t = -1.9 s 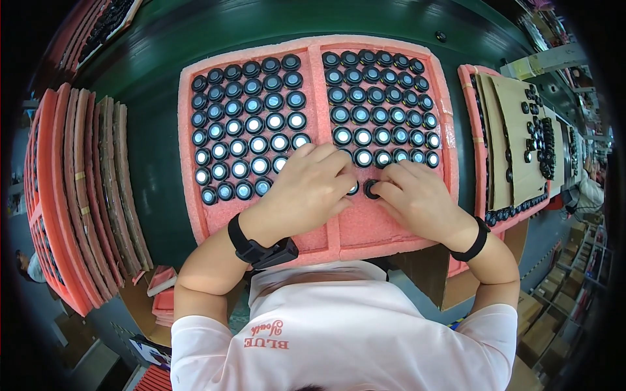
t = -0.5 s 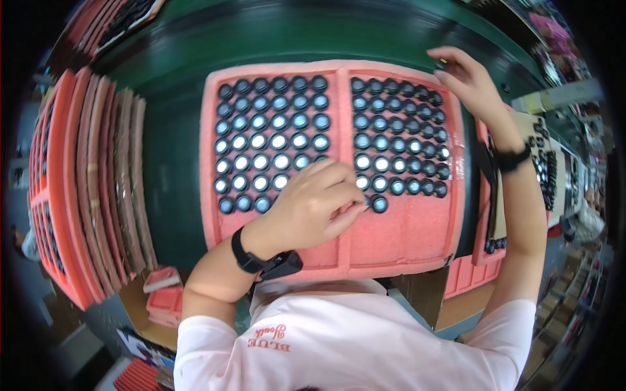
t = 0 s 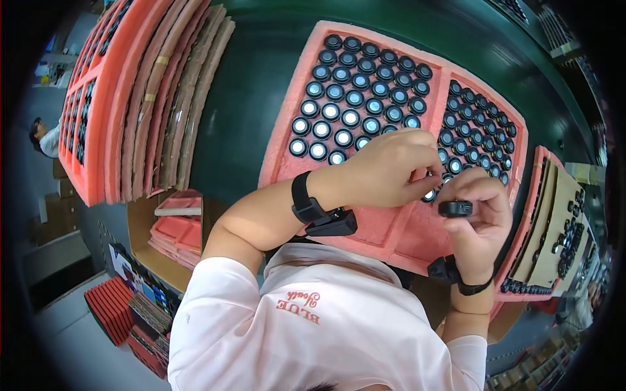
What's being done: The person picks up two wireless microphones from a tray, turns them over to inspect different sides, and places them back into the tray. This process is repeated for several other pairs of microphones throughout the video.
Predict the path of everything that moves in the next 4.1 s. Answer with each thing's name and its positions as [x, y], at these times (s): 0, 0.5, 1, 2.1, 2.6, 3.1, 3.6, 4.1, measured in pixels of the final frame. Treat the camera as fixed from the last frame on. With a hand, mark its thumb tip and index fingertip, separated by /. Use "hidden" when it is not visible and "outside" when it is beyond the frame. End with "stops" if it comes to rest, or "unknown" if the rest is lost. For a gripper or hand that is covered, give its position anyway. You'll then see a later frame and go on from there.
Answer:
round black wireless microphone: [455, 208] [453, 188] [455, 185] [454, 183] [453, 175] [454, 172] [455, 171] [467, 210]
left hand: [426, 182]/[430, 175] [427, 182]/[433, 167] [427, 202]/[448, 168] [426, 191]/[446, 172] [424, 192]/[443, 160] [426, 189]/[446, 155] [426, 187]/[446, 156] [419, 209]/[431, 194]
right hand: [437, 230]/[458, 196] [428, 194]/[447, 179] [435, 186]/[457, 170] [433, 191]/[445, 176] [435, 194]/[451, 177] [435, 194]/[451, 173] [440, 192]/[453, 169] [467, 225]/[468, 211]

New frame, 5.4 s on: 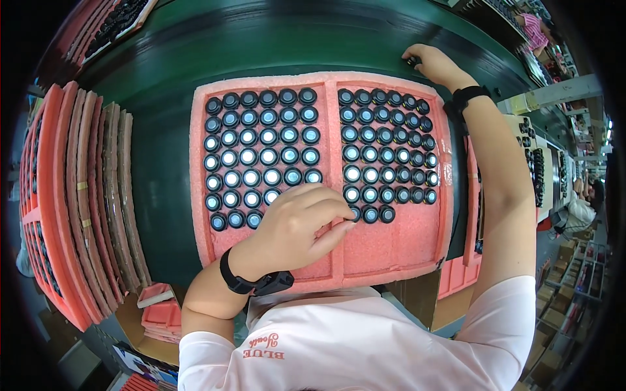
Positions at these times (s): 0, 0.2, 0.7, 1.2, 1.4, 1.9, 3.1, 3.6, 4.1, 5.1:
round black wireless microphone: [413, 61] [418, 58] [369, 263] [372, 227] [368, 224] [363, 222] [364, 223] [352, 230] [350, 230] [407, 208]
left hand: [347, 224]/[346, 217] [343, 222]/[346, 215] [319, 201]/[320, 199] [347, 234]/[348, 207] [350, 236]/[355, 204] [346, 229]/[356, 198] [337, 229]/[351, 206] [336, 241]/[352, 214] [335, 240]/[350, 216] [349, 244]/[357, 224]
right hand: [416, 64]/[408, 53] [416, 65]/[409, 52] [359, 256]/[363, 221] [348, 233]/[360, 214] [350, 227]/[359, 212] [353, 222]/[363, 194] [360, 228]/[361, 212] [349, 231]/[348, 222] [349, 231]/[347, 225] [414, 219]/[409, 204]

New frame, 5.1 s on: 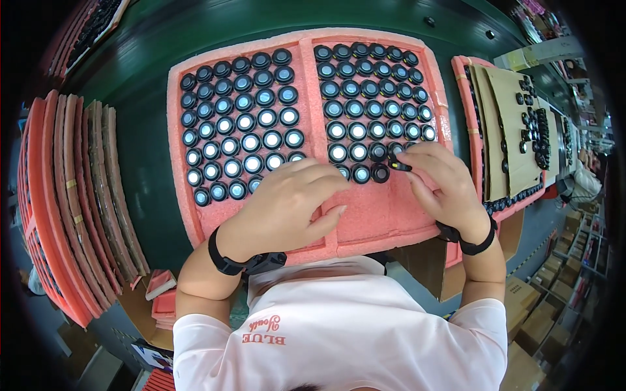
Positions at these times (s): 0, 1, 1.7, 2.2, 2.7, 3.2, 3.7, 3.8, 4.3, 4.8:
round black wireless microphone: [429, 22] [429, 22] [402, 14] [328, 202] [329, 170] [327, 170] [326, 169] [327, 170] stops
left hand: [338, 207]/[345, 185] [338, 207]/[342, 189] [335, 196]/[341, 182] [309, 172]/[313, 162] [327, 187]/[321, 158] [332, 194]/[331, 153] [326, 189]/[330, 151] [326, 190]/[330, 153] [326, 191]/[325, 167] [322, 196]/[331, 165]
right hand: [410, 177]/[403, 160] [430, 95]/[429, 84] [402, 14]/[402, 6] [354, 212]/[347, 182] [336, 187]/[333, 164] [336, 179]/[334, 149] [341, 187]/[340, 155] [338, 188]/[338, 160] [339, 185]/[340, 166] [343, 183]/[338, 168]

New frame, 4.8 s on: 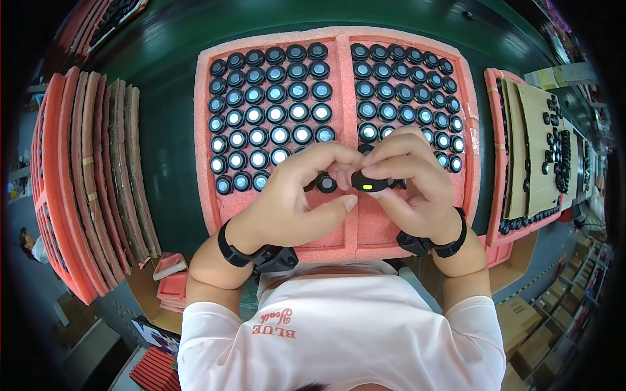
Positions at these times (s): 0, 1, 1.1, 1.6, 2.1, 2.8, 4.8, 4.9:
round black wireless microphone: [370, 182] [363, 186] [377, 181] [446, 182] [440, 179] [440, 177] hidden hidden
round black wireless microphone: [468, 15] [468, 15] [468, 15] hidden hidden hidden [367, 187] [368, 186]
left hand: [349, 199]/[362, 168] [350, 199]/[365, 171] [351, 194]/[365, 169] [355, 208]/[367, 189] [355, 210]/[365, 192] [360, 211]/[366, 194] [326, 178]/[329, 156] [333, 181]/[335, 156]
right hand: [372, 188]/[369, 173] [367, 191]/[362, 175] [381, 189]/[377, 169] [450, 195]/[449, 182] [446, 193]/[448, 183] [437, 190]/[452, 186] [355, 200]/[362, 176] [357, 198]/[363, 174]

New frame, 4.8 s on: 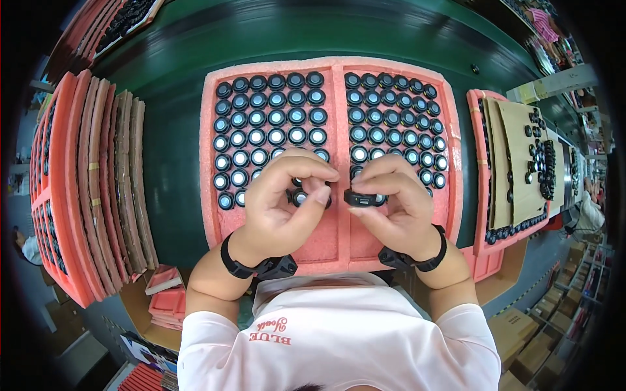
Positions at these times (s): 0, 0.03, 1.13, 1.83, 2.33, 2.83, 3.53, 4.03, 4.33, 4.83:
round black wireless microphone: [360, 198] [361, 197] [358, 195] [359, 199] [347, 205] [350, 202] [441, 199] stops
round black wireless microphone: [474, 68] [474, 68] [474, 68] [474, 68] [474, 68] [474, 68] [474, 68] [474, 68] [474, 68] [369, 34]
left hand: [324, 193]/[327, 173] [330, 195]/[332, 173] [345, 212]/[353, 179] [340, 213]/[351, 187] [334, 218]/[352, 194] [340, 211]/[354, 186] [338, 206]/[356, 189] [344, 205]/[354, 190] [343, 199]/[351, 185] [350, 190]/[352, 178]
right hand: [349, 212]/[355, 191] [350, 210]/[355, 189] [355, 206]/[360, 184] [354, 206]/[356, 190] [352, 207]/[346, 198] [358, 205]/[352, 194] [443, 209]/[445, 202] [452, 182]/[456, 178] [437, 66]/[437, 60] [405, 43]/[395, 37]

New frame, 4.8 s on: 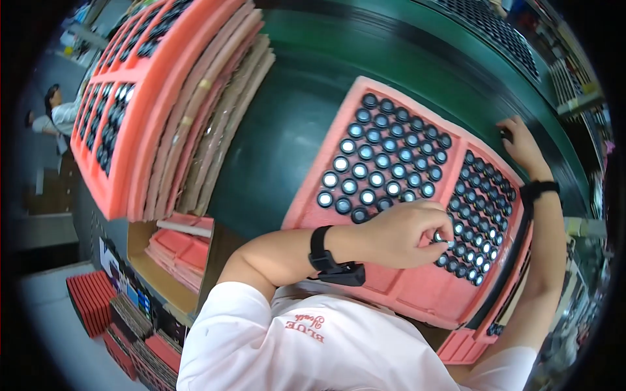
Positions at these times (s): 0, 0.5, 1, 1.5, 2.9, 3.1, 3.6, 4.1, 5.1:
round black wireless microphone: [506, 134] [460, 281] [463, 250] [460, 249] [452, 251] [449, 253] [444, 257] [439, 256] [314, 217]
left hand: [437, 245]/[444, 238] [439, 228]/[447, 222] [429, 230]/[439, 221] [430, 261]/[450, 231] [419, 253]/[440, 237] [421, 259]/[442, 243] [421, 263]/[439, 249] [424, 263]/[437, 249] [306, 226]/[315, 207]
right hand: [510, 140]/[505, 131] [464, 278]/[468, 250] [434, 252]/[448, 238] [438, 248]/[453, 237] [436, 256]/[451, 243] [433, 256]/[444, 246] [429, 262]/[439, 251] [427, 263]/[436, 252] [425, 258]/[438, 239]

